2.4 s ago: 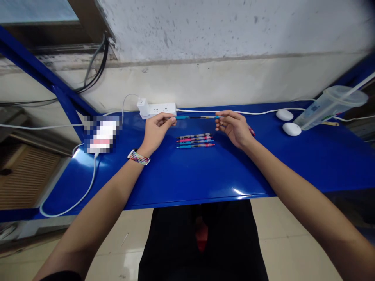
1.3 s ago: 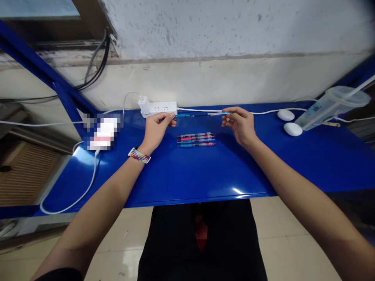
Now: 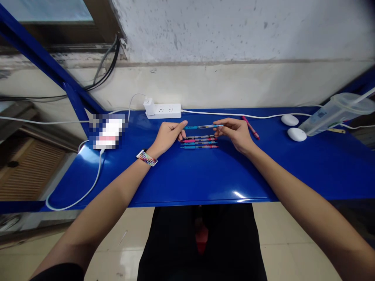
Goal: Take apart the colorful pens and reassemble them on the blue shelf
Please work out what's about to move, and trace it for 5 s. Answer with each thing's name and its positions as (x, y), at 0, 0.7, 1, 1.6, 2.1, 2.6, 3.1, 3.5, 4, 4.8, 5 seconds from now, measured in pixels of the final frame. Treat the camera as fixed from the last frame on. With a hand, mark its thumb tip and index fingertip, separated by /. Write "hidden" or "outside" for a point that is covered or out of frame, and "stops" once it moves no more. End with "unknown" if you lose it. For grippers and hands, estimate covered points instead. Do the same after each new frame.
blue pen with blue clip: (202, 126) (201, 126) (202, 126) (202, 127) (203, 123) (204, 125) (211, 127) (212, 127) (209, 126) (206, 123) (206, 123)
left hand: (189, 121)/(186, 137) (192, 130)/(191, 121) (192, 130)/(191, 120) (193, 129)/(192, 130) (192, 126)/(191, 124) (193, 129)/(193, 126) (194, 137)/(199, 132) (195, 138)/(199, 132) (193, 135)/(198, 130) (186, 127)/(193, 120) (186, 126)/(193, 120)
right hand: (217, 128)/(214, 124) (218, 127)/(215, 124) (217, 127)/(216, 124) (216, 126)/(214, 123) (223, 123)/(213, 119) (224, 123)/(217, 118) (227, 121)/(221, 121) (228, 120)/(221, 120) (226, 123)/(220, 121) stops

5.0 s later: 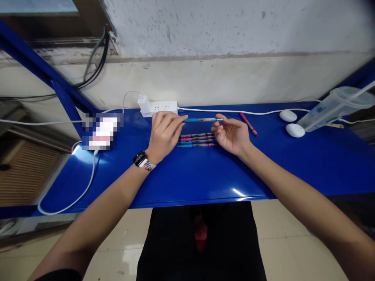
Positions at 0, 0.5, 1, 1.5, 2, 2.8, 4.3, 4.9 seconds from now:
blue pen with blue clip: (202, 120) (202, 120) (197, 122) (195, 130) (195, 133) stops
blue pen with pink clip: (196, 145) (196, 145) (196, 145) (196, 145) (196, 145) (196, 145) (196, 125) (196, 121)
left hand: (182, 125)/(189, 117) (182, 124)/(189, 117) (181, 124)/(186, 119) (180, 129)/(185, 130) (179, 130)/(185, 129) (184, 125)/(190, 126) (186, 126)/(187, 127) (186, 125)/(184, 123)
right hand: (221, 121)/(216, 117) (222, 121)/(217, 118) (212, 122)/(211, 120) (212, 130)/(205, 130) (213, 131)/(207, 133) (206, 128)/(199, 127) (209, 122)/(208, 127) (210, 124)/(210, 121)

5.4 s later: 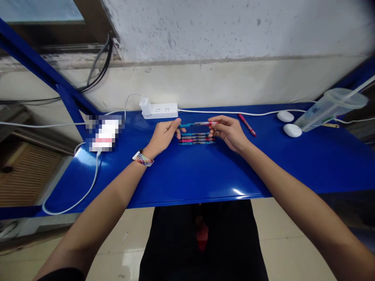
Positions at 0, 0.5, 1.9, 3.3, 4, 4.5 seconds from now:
left hand: (182, 120)/(182, 133) (179, 122)/(178, 119) (181, 121)/(180, 124) (188, 127)/(188, 122) (189, 125)/(188, 120) (188, 123)/(185, 120)
right hand: (210, 125)/(209, 122) (217, 121)/(215, 118) (217, 120)/(216, 117) (210, 125)/(208, 122) (220, 116)/(212, 114) (220, 117)/(212, 114)

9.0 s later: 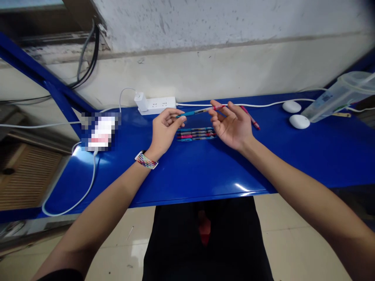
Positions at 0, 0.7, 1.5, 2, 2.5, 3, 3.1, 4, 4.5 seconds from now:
blue pen with blue clip: (196, 129) (196, 129) (196, 129) (196, 129) (196, 129) (196, 129) (196, 129) (192, 140) (194, 140)
blue pen with pink clip: (199, 112) (195, 120) (195, 125) (195, 127) (196, 128) (196, 128) (196, 128) (194, 136) (195, 136)
blue pen with blue clip: (196, 139) (196, 139) (196, 139) (196, 139) (196, 139) (196, 139) (196, 139) (195, 150) (197, 155)
pink pen: (196, 136) (196, 136) (196, 136) (196, 136) (196, 136) (196, 136) (196, 136) (194, 147) (199, 143)
dark grey pen: (196, 133) (196, 133) (196, 133) (196, 133) (196, 133) (196, 133) (196, 133) (192, 143) (195, 143)
left hand: (185, 118)/(183, 115) (181, 121)/(184, 118) (181, 123)/(185, 125) (179, 123)/(185, 127) (182, 121)/(184, 123) (183, 115)/(189, 119) (182, 116)/(188, 121) (188, 128)/(192, 133) (191, 132)/(195, 134)
right hand: (224, 103)/(213, 104) (211, 119)/(207, 120) (210, 122)/(204, 124) (211, 123)/(206, 127) (211, 121)/(205, 118) (209, 120)/(202, 117) (209, 122)/(202, 120) (202, 147)/(196, 147) (201, 157)/(197, 157)

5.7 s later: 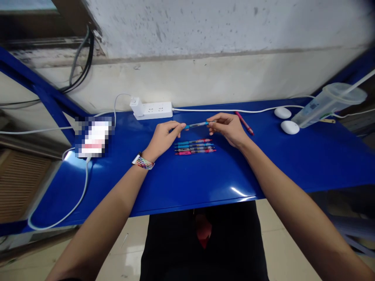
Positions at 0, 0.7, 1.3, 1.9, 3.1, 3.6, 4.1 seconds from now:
left hand: (186, 126)/(188, 130) (180, 126)/(179, 121) (174, 122)/(175, 119) (173, 120)/(173, 121) (180, 124)/(179, 131) (182, 125)/(181, 120) (184, 127)/(183, 118)
right hand: (208, 124)/(209, 122) (207, 125)/(208, 122) (215, 118)/(214, 118) (218, 117)/(218, 116) (207, 125)/(208, 122) stops

